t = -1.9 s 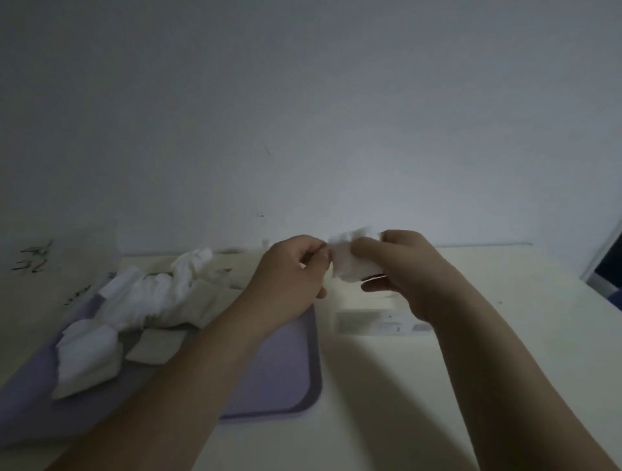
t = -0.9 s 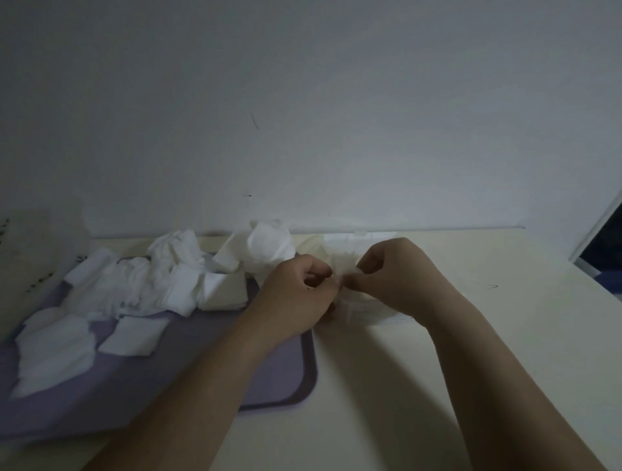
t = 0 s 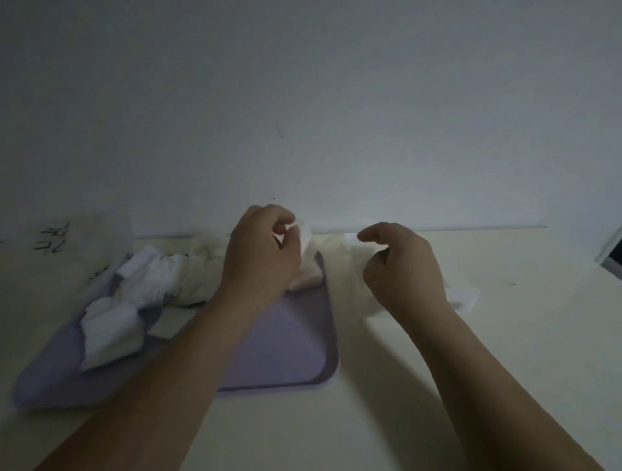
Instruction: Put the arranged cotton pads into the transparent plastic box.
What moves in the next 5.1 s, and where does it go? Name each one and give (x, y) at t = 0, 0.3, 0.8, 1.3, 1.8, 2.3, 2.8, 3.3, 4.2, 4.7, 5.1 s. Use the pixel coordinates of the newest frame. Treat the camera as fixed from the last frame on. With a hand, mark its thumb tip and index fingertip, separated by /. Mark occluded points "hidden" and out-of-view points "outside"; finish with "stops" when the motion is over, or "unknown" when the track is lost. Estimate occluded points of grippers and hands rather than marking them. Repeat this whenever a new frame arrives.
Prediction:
white cotton pad stack: (301, 243) (303, 253) (258, 287) (258, 294) (288, 288) (267, 285) (266, 301) (260, 298) (262, 280) (266, 297) (260, 291)
loose white cotton pad bunch: (307, 275) (307, 277) (262, 306) (247, 326) (213, 342) stops
left hand: (293, 229)/(294, 223) (307, 243)/(304, 218) (260, 319)/(247, 272) (264, 306)/(259, 274) (219, 273)/(212, 286) (254, 290)/(260, 284) (260, 297)/(263, 289) (253, 288)/(249, 285) (238, 277)/(234, 271) (251, 291)/(254, 285) (250, 285)/(242, 286)
right hand: (389, 261)/(362, 237) (341, 278)/(312, 250) (286, 306)/(277, 277) (275, 306)/(285, 303) (302, 283)/(298, 287) (296, 282)/(294, 277) (283, 294)/(272, 289) (283, 290)/(268, 290) (311, 269)/(296, 282) (296, 276)/(282, 288) (286, 285)/(280, 291)

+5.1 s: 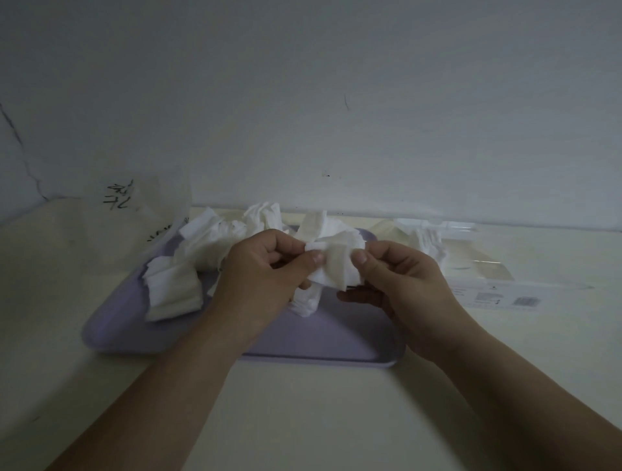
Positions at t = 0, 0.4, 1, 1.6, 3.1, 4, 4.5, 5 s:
white cotton pad stack: (335, 260) (335, 252) (335, 261) (338, 248) (338, 271) (340, 279) (344, 275) (350, 262)
left hand: (316, 255)/(308, 256) (305, 244)/(295, 246) (318, 255)/(308, 256) (316, 242)/(307, 248) (322, 250)/(326, 262) (323, 260)/(331, 265) (323, 275)/(333, 259) (323, 277)/(334, 273)
right hand: (358, 258)/(347, 265) (368, 249)/(360, 258) (356, 258)/(340, 261) (366, 247)/(355, 253) (346, 262)/(344, 237) (348, 270)/(350, 252) (347, 274)/(343, 245) (355, 258)/(347, 243)

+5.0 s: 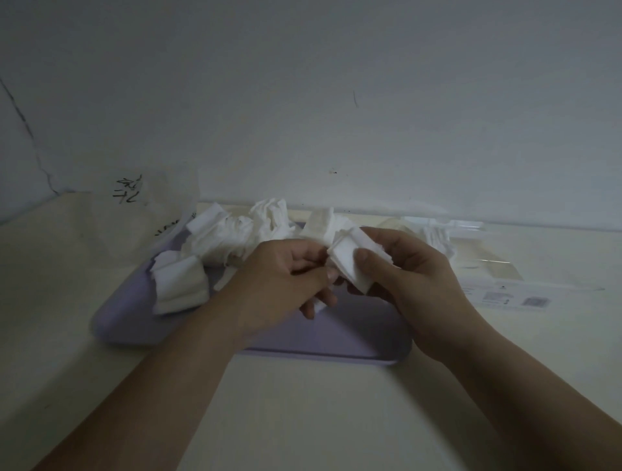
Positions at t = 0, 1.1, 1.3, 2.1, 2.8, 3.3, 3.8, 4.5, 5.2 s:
white cotton pad stack: (357, 258) (356, 291) (349, 289) (350, 281) (359, 262) (356, 263) (351, 264) (355, 262) (352, 257)
loose white cotton pad bunch: (318, 306) hidden hidden hidden (321, 293) (318, 306) stops
left hand: (330, 273)/(340, 269) (338, 278)/(341, 278) (339, 286)/(338, 274) (337, 274)/(341, 283) (319, 275)/(304, 272) (307, 272)/(310, 256) (311, 255)/(326, 246) (311, 243)/(319, 251) (307, 238)/(313, 247)
right hand: (362, 254)/(354, 239) (353, 277)/(353, 270) (357, 283)/(348, 264) (354, 272)/(362, 237) (365, 266)/(361, 266) (363, 265)/(359, 264) (359, 266)/(350, 249) (362, 256)/(350, 242) (367, 250)/(350, 237)

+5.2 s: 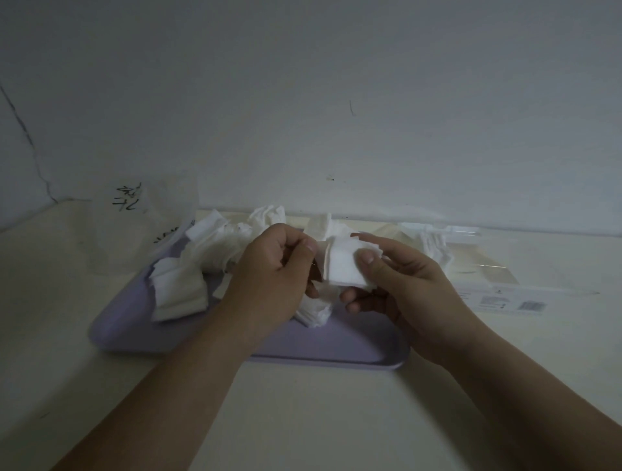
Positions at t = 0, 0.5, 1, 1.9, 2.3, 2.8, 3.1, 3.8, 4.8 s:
white cotton pad stack: (350, 262) (352, 263) (347, 273) (348, 275) (357, 269) (365, 263) (359, 258) (349, 262) (349, 265)
left hand: (306, 244)/(312, 253) (313, 242)/(317, 255) (313, 253)/(314, 263) (319, 255)/(321, 267) (325, 300)/(306, 297) (311, 260)/(307, 246) (316, 250)/(318, 241) (336, 272)/(325, 244) (350, 273)/(343, 248)
right hand: (365, 256)/(348, 242) (369, 259)/(360, 248) (360, 264)/(346, 256) (358, 266)/(347, 256) (368, 254)/(363, 252) (373, 258)/(370, 244) (370, 262)/(364, 248) (339, 286)/(350, 246) (367, 295)/(351, 225)

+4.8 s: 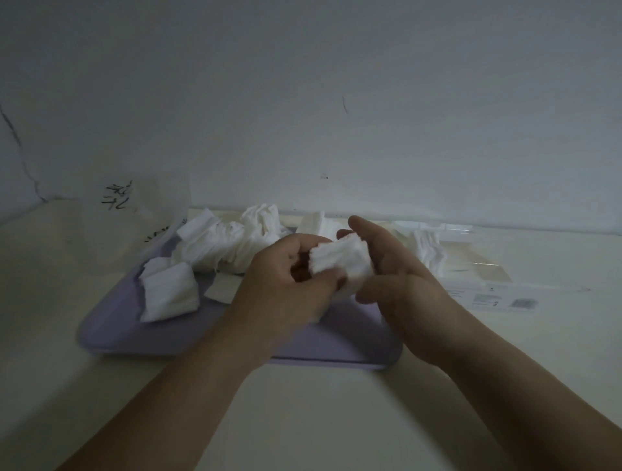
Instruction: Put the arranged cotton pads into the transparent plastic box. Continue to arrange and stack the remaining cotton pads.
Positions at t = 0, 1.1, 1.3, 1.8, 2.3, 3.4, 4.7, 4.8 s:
white cotton pad stack: (341, 263) (455, 207) (455, 215) (504, 223) (442, 247) (448, 248) stops
loose white cotton pad bunch: (310, 300) (310, 300) (310, 300) (310, 300) (310, 300) (374, 259) (333, 271) (353, 261)
left hand: (342, 272)/(335, 247) (470, 245)/(441, 168) (469, 244)/(467, 213) (440, 239)/(423, 189) (446, 253)/(431, 225) (374, 252)/(380, 241) (325, 294)/(318, 246) (301, 277)/(303, 241)
right hand: (359, 293)/(343, 224) (461, 206)/(462, 220) (451, 212)/(449, 222) (498, 216)/(508, 236) (455, 246)/(463, 252) (485, 250)/(465, 220) (347, 268)/(340, 253) (363, 258)/(364, 240)

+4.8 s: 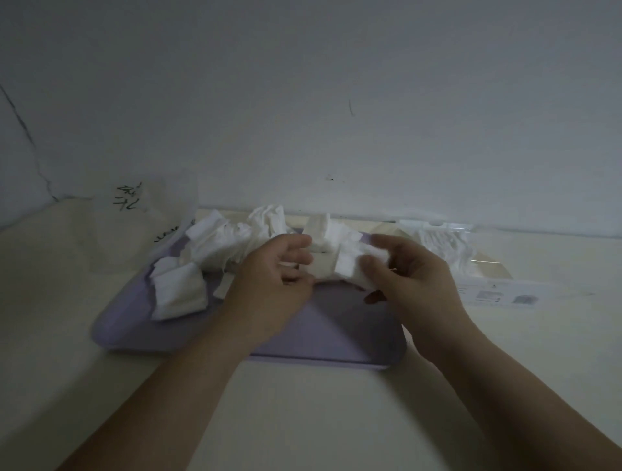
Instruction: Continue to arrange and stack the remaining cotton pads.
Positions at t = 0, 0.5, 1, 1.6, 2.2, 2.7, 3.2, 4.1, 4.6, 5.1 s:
loose white cotton pad bunch: (359, 264) (378, 265) (362, 270) (347, 279) (347, 288) (342, 283) (327, 281) (403, 245) (395, 247) (355, 270)
thin white cotton pad stack: (322, 266) (324, 269) (334, 277) hidden hidden hidden hidden hidden hidden hidden
thick white cotton pad stack: (360, 256) (360, 256) (360, 256) (360, 256) (360, 256) (360, 256) (360, 256) (369, 261) (343, 280) (333, 298)
left hand: (307, 279)/(310, 244) (326, 284)/(324, 264) (328, 283)/(337, 264) (336, 280)/(330, 261) (328, 276)/(342, 271) (334, 297)/(332, 279) (330, 294)/(339, 270) (373, 261)/(366, 252) (336, 302)/(330, 282) (338, 311)/(344, 275)
right hand: (368, 261)/(369, 243) (383, 263)/(387, 251) (359, 271)/(362, 260) (369, 291)/(349, 248) (352, 300)/(339, 273) (353, 291)/(346, 257) (354, 303)/(335, 256) (409, 243)/(428, 218) (396, 248)/(413, 224) (354, 280)/(362, 261)

